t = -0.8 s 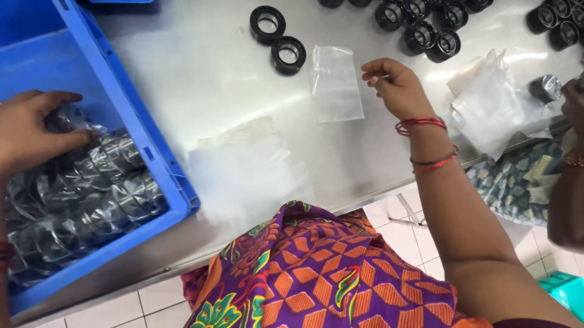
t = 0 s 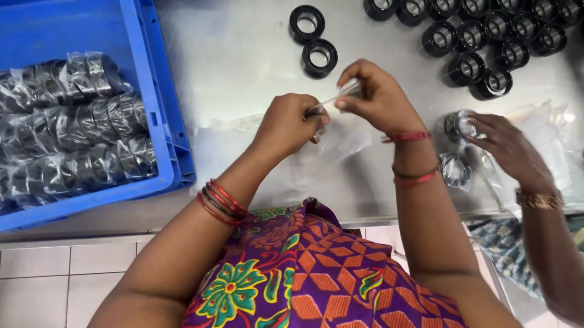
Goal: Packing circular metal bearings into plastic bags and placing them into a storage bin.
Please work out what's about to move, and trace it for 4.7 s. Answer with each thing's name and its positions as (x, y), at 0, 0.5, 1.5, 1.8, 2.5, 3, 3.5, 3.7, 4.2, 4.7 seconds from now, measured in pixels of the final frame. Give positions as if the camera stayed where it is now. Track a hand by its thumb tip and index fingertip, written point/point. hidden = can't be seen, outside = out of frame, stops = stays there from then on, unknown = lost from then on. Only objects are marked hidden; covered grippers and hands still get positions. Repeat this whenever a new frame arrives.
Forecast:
clear plastic bag: (338, 118) (303, 111) (308, 133) (306, 146) (312, 134) (309, 141) (294, 122) (296, 121) (294, 113) (304, 145)
left hand: (328, 121)/(324, 122) (281, 106)/(283, 111) (299, 123)/(286, 129) (294, 116)/(291, 127) (303, 126)/(296, 133) (293, 117)/(304, 124) (254, 95)/(262, 87) (280, 119)/(268, 89) (285, 129)/(280, 123) (282, 104)/(278, 118)
right hand: (334, 107)/(342, 99) (327, 116)/(330, 130) (314, 122)/(312, 126) (322, 107)/(322, 131) (324, 115)/(319, 112) (321, 115)/(322, 107) (318, 130)/(314, 133) (325, 115)/(334, 135) (323, 112)/(319, 129) (299, 122)/(305, 141)

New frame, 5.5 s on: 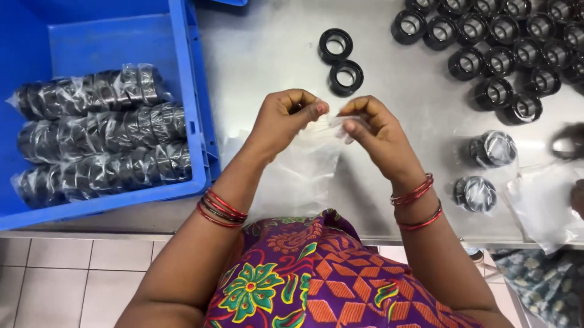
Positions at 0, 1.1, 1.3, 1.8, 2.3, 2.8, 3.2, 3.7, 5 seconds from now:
clear plastic bag: (324, 132) (282, 118) (282, 117) (327, 116) (353, 138) (482, 122) (491, 119) (456, 133) (147, 71)
black ring bearing: (345, 78) (345, 78) (341, 87) (347, 117) (348, 142) (518, 117) (502, 116) (449, 139) (55, 102)
stack of bagged black bearings: (492, 149) (492, 149) (492, 149) (492, 149) (492, 149) (486, 133) (484, 126) (440, 141) (32, 113)
left hand: (326, 106)/(323, 112) (319, 120)/(320, 111) (318, 115)/(313, 111) (330, 95)/(333, 88) (333, 149)/(334, 144) (394, 164)/(409, 140) (340, 143)/(350, 116) (133, 87)/(117, 49) (142, 121)/(158, 53)
right hand: (350, 117)/(348, 119) (339, 102)/(365, 57) (334, 102)/(347, 67) (349, 113)/(346, 93) (351, 131)/(350, 121) (466, 122)/(473, 116) (469, 129)/(507, 118) (447, 150)/(459, 123) (116, 75)/(138, 45)

